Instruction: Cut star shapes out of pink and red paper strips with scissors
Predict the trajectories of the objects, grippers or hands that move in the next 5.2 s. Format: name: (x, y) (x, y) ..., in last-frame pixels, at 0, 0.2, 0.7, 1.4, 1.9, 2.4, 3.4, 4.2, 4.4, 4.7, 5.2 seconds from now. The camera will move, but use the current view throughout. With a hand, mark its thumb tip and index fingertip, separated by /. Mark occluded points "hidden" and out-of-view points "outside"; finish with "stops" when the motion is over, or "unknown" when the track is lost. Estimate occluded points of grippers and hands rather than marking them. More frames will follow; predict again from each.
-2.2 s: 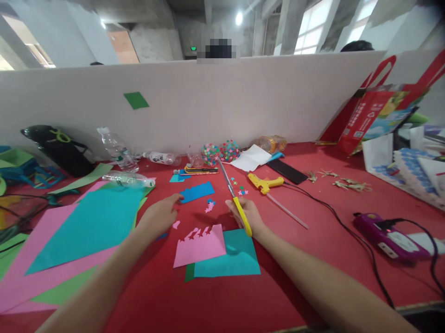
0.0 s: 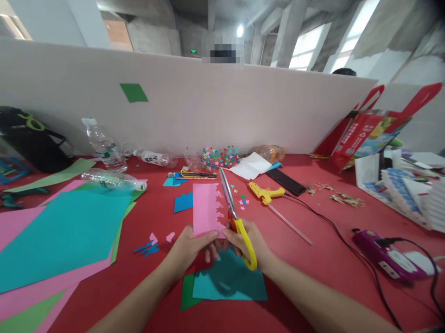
yellow-handled scissors: (234, 217) (232, 220) (227, 234) (225, 236) (224, 239) (224, 241) (228, 234) (227, 236) (225, 239) (225, 242) (224, 243)
pink paper strip with star cutouts: (208, 210) (185, 200) (158, 199) (155, 203) (154, 204) (152, 206) (160, 201) (159, 225) (159, 230) (161, 233) (164, 235)
left hand: (219, 231)/(219, 244) (203, 215)/(202, 223) (187, 209)/(189, 216) (192, 210)/(195, 217) (191, 211)/(194, 219) (190, 211)/(194, 220) (187, 208)/(191, 215) (190, 219)/(188, 231) (192, 218)/(192, 237) (193, 216)/(195, 240) (197, 216)/(198, 241)
right hand: (221, 228)/(227, 235) (221, 231)/(235, 239) (217, 251)/(235, 249) (215, 246)/(232, 255) (215, 247)/(231, 261) (214, 247)/(230, 261) (215, 241)/(232, 253) (220, 241)/(226, 266) (219, 244)/(222, 270) (210, 248)/(217, 272) (210, 248)/(219, 272)

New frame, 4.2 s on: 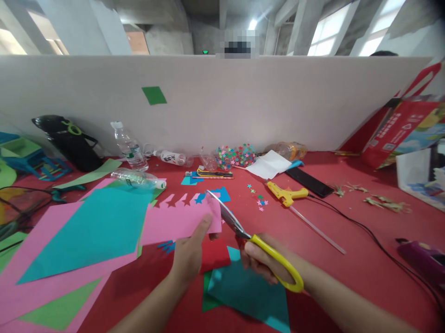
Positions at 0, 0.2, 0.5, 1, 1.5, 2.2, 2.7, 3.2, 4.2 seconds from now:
yellow-handled scissors: (249, 237) (247, 239) (246, 242) (245, 243) (248, 242) (248, 232) (252, 227) (243, 245) (246, 243)
pink paper strip with star cutouts: (181, 222) (181, 227) (183, 230) (186, 232) (186, 230) (191, 194) (203, 184) (183, 184) (184, 182)
left hand: (210, 217)/(209, 229) (212, 216)/(213, 235) (213, 214)/(215, 239) (218, 214)/(218, 240) (216, 214)/(217, 238) (201, 205)/(203, 209) (208, 213)/(205, 208) (203, 203)/(206, 208) (201, 204)/(204, 208)
right hand: (244, 242)/(248, 268) (242, 245)/(244, 271) (231, 247)/(239, 273) (230, 248)/(240, 273) (232, 247)/(241, 270) (237, 236)/(249, 256) (241, 231)/(251, 251) (231, 251)/(247, 268) (236, 250)/(248, 271)

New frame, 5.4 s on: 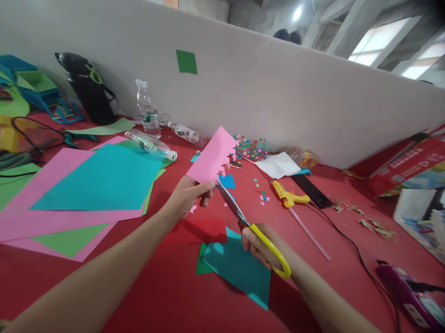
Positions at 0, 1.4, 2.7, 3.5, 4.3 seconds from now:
pink paper strip with star cutouts: (212, 157) (210, 160) (199, 167) (201, 166) (218, 155)
left hand: (214, 184)/(212, 195) (212, 181)/(212, 189) (218, 186)/(219, 198) (218, 184)/(220, 189) (216, 179)/(216, 182)
right hand: (237, 230)/(246, 249) (237, 227)/(245, 247) (231, 227)/(229, 252) (235, 227)/(242, 247) (231, 227)/(242, 246)

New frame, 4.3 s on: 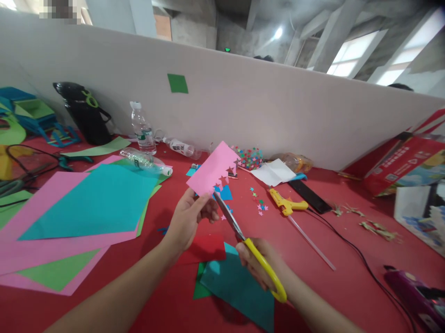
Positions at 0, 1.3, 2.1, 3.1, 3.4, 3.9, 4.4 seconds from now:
pink paper strip with star cutouts: (212, 169) (226, 181) (229, 183) (230, 187) (229, 183) (227, 181) (216, 170)
left hand: (211, 193)/(211, 196) (207, 193)/(205, 203) (206, 192)/(205, 202) (206, 194)/(205, 204) (206, 195)/(203, 204) (207, 196)/(203, 205) (211, 199)/(212, 207)
right hand: (229, 242)/(243, 262) (231, 247)/(242, 265) (232, 245)/(243, 266) (231, 246)/(241, 267) (232, 246)/(242, 266) (231, 248)/(239, 270) (232, 244)/(237, 270)

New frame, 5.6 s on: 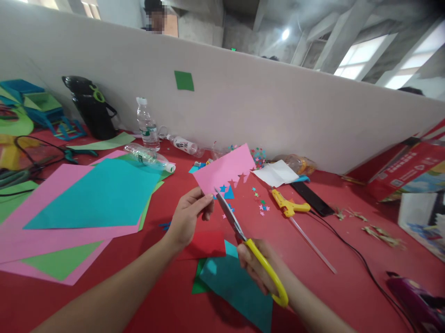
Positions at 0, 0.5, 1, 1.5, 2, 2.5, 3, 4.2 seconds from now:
pink paper strip with star cutouts: (225, 169) (235, 192) (230, 198) (225, 200) (225, 202) (225, 203) stops

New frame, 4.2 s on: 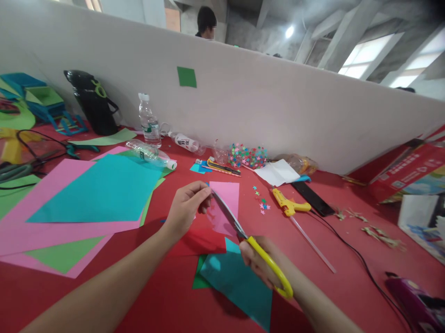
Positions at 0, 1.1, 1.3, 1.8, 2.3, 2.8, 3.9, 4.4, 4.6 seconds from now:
pink paper strip with star cutouts: (227, 203) (240, 184) (239, 184) (239, 187) (241, 186) (241, 187) (242, 189) (234, 201) (235, 202)

